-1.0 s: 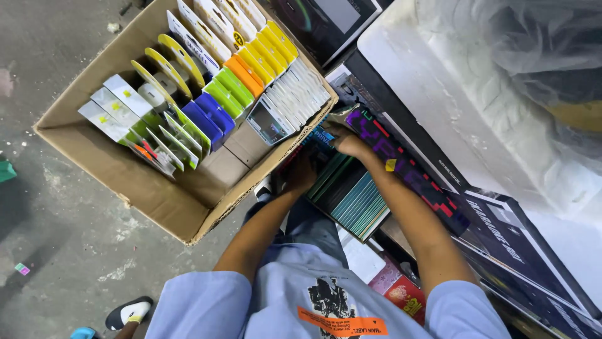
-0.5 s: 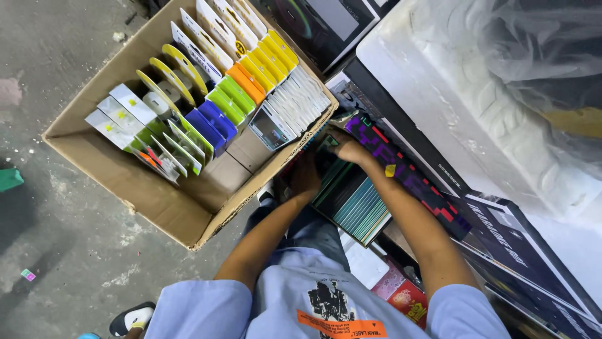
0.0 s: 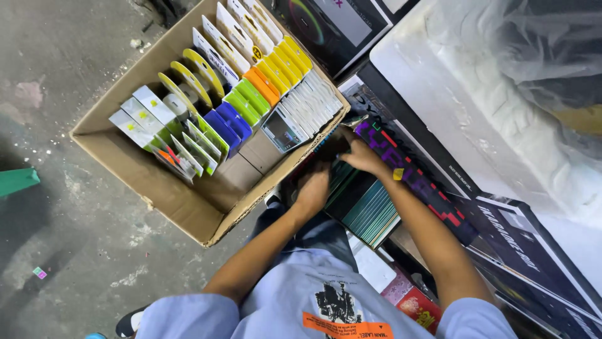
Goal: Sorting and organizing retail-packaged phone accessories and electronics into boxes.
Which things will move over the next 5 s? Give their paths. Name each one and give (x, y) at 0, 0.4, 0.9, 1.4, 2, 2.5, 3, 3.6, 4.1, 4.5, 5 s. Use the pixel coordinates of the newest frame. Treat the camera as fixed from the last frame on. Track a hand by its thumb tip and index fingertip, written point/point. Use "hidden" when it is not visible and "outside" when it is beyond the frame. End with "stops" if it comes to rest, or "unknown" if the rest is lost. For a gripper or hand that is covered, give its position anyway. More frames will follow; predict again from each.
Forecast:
stack of green privacy screen protector packs: (335, 177) (331, 192) (321, 144) (316, 146) (318, 138) (299, 133) (296, 131) (310, 143) stops
stack of white-edged screen protector packs with phone picture: hidden hidden (354, 206) (354, 206) (354, 206) (354, 206) (354, 206) (365, 186) (355, 180) (357, 181) (372, 184)
left hand: (321, 182)/(324, 168) (307, 188)/(311, 175) (312, 177)/(292, 139) (332, 181)/(298, 133) (326, 166)/(295, 108) (315, 153)/(276, 119) (304, 139)/(286, 124) (349, 181)/(352, 169) (343, 186)/(345, 181) (340, 184)/(345, 177) (340, 179)/(348, 164)
right hand: (337, 157)/(338, 125) (353, 177)/(344, 165) (355, 149)/(348, 133) (345, 154)/(338, 143) (344, 142)/(333, 129) (318, 146)/(315, 130) (327, 164)/(312, 142) (394, 184)/(385, 166) (403, 176)/(393, 162) (404, 177)/(396, 163) (394, 178)/(399, 160)

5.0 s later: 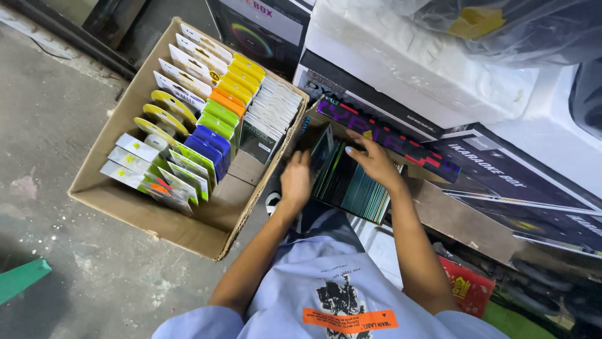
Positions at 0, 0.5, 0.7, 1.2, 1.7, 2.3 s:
stack of white-edged screen protector packs with phone picture: (325, 160) (297, 162) (276, 155) (240, 143) (245, 140) (250, 143)
left hand: (304, 168)/(307, 152) (260, 166)/(265, 153) (248, 165)/(230, 147) (248, 167)/(221, 146) (260, 148)/(246, 133) (275, 163)/(270, 145)
right hand: (348, 150)/(349, 133) (330, 146)/(325, 130) (309, 136)/(304, 123) (255, 136)/(251, 117) (259, 140)/(254, 128) (317, 136)/(313, 129)

